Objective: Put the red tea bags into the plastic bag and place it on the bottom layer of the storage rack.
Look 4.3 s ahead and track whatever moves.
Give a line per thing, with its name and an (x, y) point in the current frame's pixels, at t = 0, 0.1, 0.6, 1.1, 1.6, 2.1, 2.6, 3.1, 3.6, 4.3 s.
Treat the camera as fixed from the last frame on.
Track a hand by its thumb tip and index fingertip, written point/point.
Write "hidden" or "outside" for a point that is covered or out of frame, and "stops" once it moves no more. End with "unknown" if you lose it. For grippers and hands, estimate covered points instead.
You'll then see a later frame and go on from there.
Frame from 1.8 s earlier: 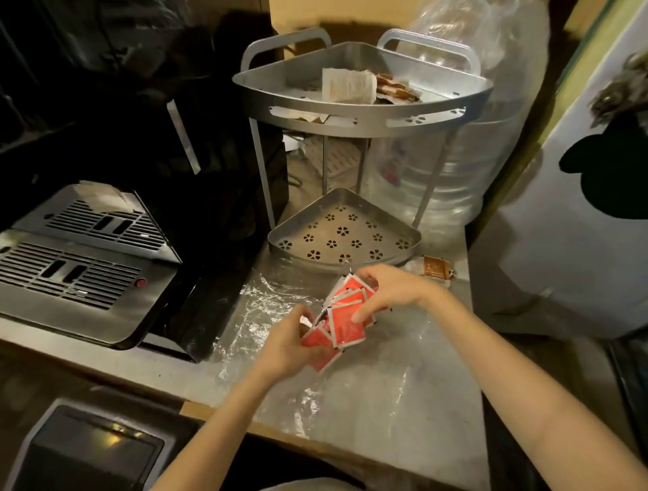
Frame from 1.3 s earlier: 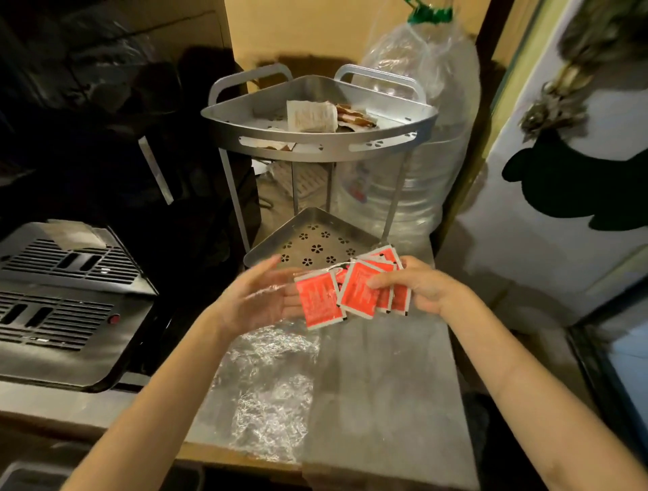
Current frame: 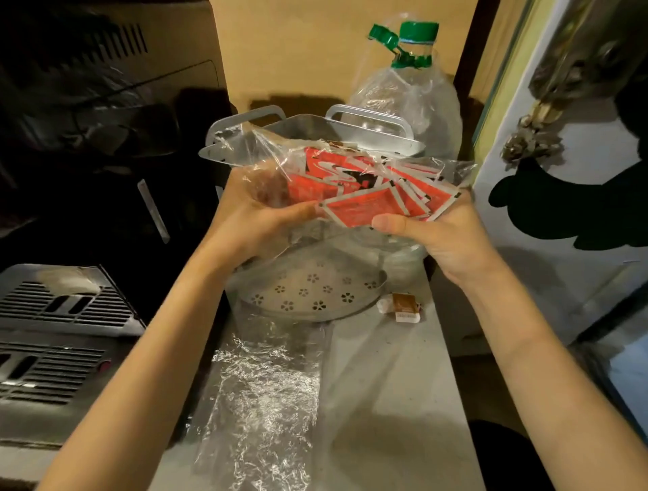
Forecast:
large bunch of red tea bags: (370, 189) (369, 190) (362, 223) (356, 243) (334, 259) (331, 252) (328, 262) (331, 270) (327, 284) (331, 265)
clear plastic bag: (339, 202) (341, 202) (335, 236) (326, 250) (321, 257) (319, 252) (319, 254) (320, 255) (316, 272) (319, 256)
left hand: (333, 205)/(334, 171) (331, 200)/(329, 168) (306, 218)/(294, 196) (301, 239)/(291, 242) (287, 245)/(288, 237) (288, 231)/(284, 228) (287, 236)/(286, 232) (283, 240)/(281, 236) (278, 249)/(274, 254) (266, 253)/(266, 246)
right hand: (379, 223)/(384, 175) (378, 224)/(385, 176) (365, 251)/(372, 212) (357, 269)/(362, 236) (348, 244)/(346, 235) (353, 232)/(352, 223) (361, 235)/(355, 227) (362, 235)/(357, 223) (359, 292)/(354, 266) (367, 250)/(366, 240)

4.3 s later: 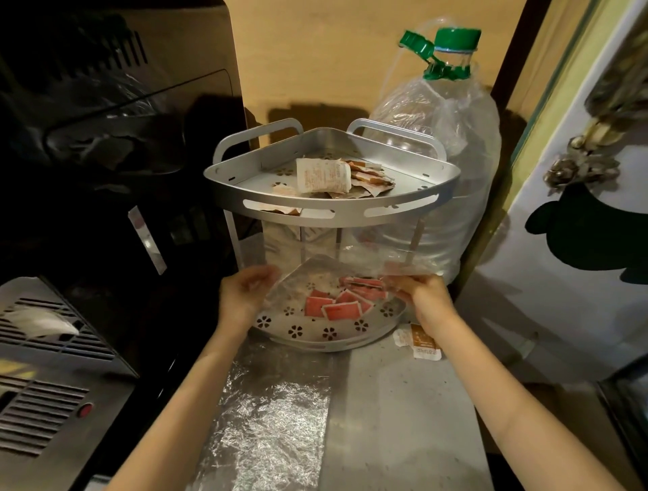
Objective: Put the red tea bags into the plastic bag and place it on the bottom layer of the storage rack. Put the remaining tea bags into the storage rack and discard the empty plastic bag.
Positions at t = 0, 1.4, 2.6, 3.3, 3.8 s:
large bunch of red tea bags: (345, 300) (327, 311) stops
clear plastic bag: (332, 283) (363, 242) (370, 372) (348, 369) (316, 370)
left hand: (275, 277)/(276, 268) (284, 245)/(288, 237) (303, 395)/(290, 338) (314, 358)/(315, 349) (306, 386)/(293, 320)
right hand: (386, 280)/(385, 269) (463, 227)/(459, 225) (453, 400)/(456, 367) (399, 386)/(392, 348) (345, 401)/(338, 392)

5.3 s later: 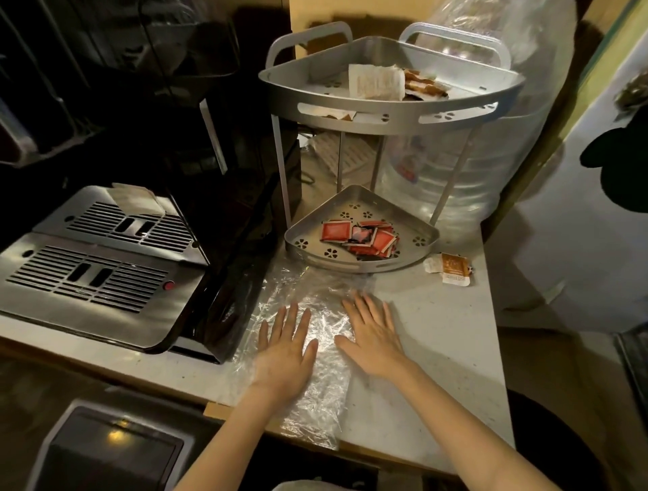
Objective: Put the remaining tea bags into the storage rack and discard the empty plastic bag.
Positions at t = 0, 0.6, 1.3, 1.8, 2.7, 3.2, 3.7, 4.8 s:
clear plastic bag: (309, 354) (333, 292) stops
brown and white tea bags: (451, 268) (451, 268) (454, 268) (453, 278) (488, 121) (375, 39) (364, 82) (344, 87)
left hand: (315, 335)/(305, 305) (377, 309)/(362, 292) (442, 274)/(448, 245) (437, 281)/(449, 251) (475, 136)/(496, 82) (343, 43)/(354, 28) (346, 64)/(357, 56) (469, 279)/(469, 254)
right hand: (335, 331)/(345, 292) (407, 293)/(400, 279) (455, 275)/(460, 251) (447, 286)/(456, 255) (490, 125)/(483, 116) (402, 33)/(388, 9) (392, 65)/(368, 81) (469, 271)/(476, 256)

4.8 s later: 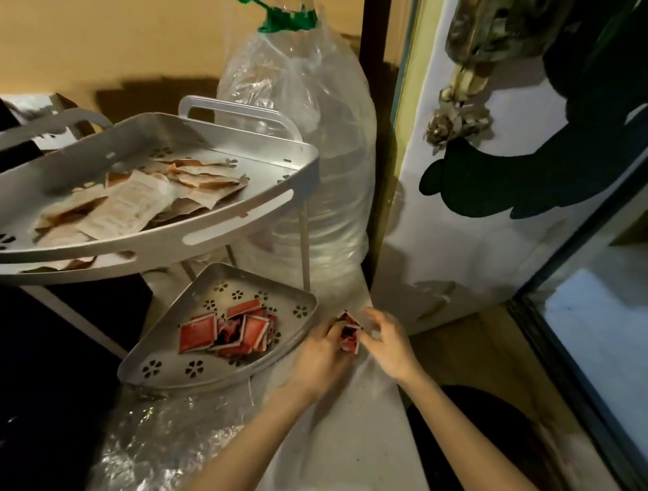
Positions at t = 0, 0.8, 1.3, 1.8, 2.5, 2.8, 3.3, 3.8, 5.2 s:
clear plastic bag: (177, 440) (177, 440) (177, 440) (177, 440) (177, 440) (177, 440) outside outside outside
crinkled clear plastic bag: (167, 445) (167, 445) (167, 445) (167, 445) (167, 445) (167, 445) outside outside outside
small bunch of red and black tea bags: (348, 333) (348, 351) (317, 346) (227, 331) (224, 349) stops
left hand: (356, 349)/(350, 317) (335, 371)/(343, 342) (310, 350)/(318, 352) (192, 323)/(197, 305) (187, 351)/(180, 318) (145, 462)/(122, 426) outside outside outside
right hand: (357, 334)/(361, 311) (357, 335)/(355, 340) (330, 339)/(322, 341) (232, 327)/(236, 312) (221, 346)/(225, 327) (246, 403)/(258, 381) outside/(246, 448) outside (300, 480)/(290, 472)

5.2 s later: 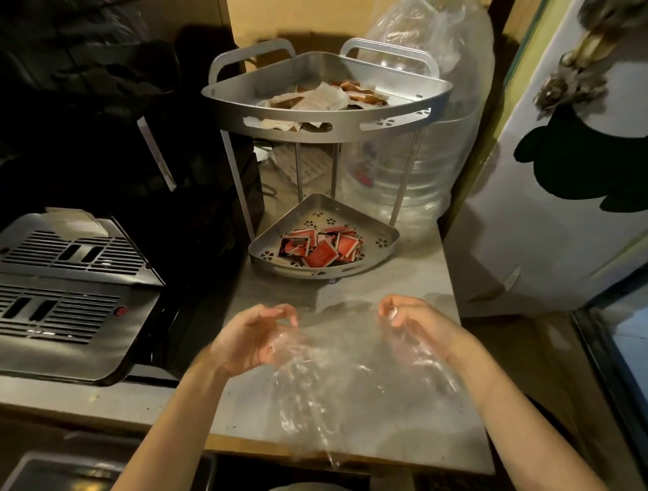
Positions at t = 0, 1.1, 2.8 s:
clear plastic bag: (354, 370) (280, 390) outside
crinkled clear plastic bag: (339, 375) (277, 400) outside
left hand: (288, 318)/(304, 325) (251, 405)/(263, 383) outside
right hand: (389, 324)/(381, 321) (308, 381)/(298, 379) outside

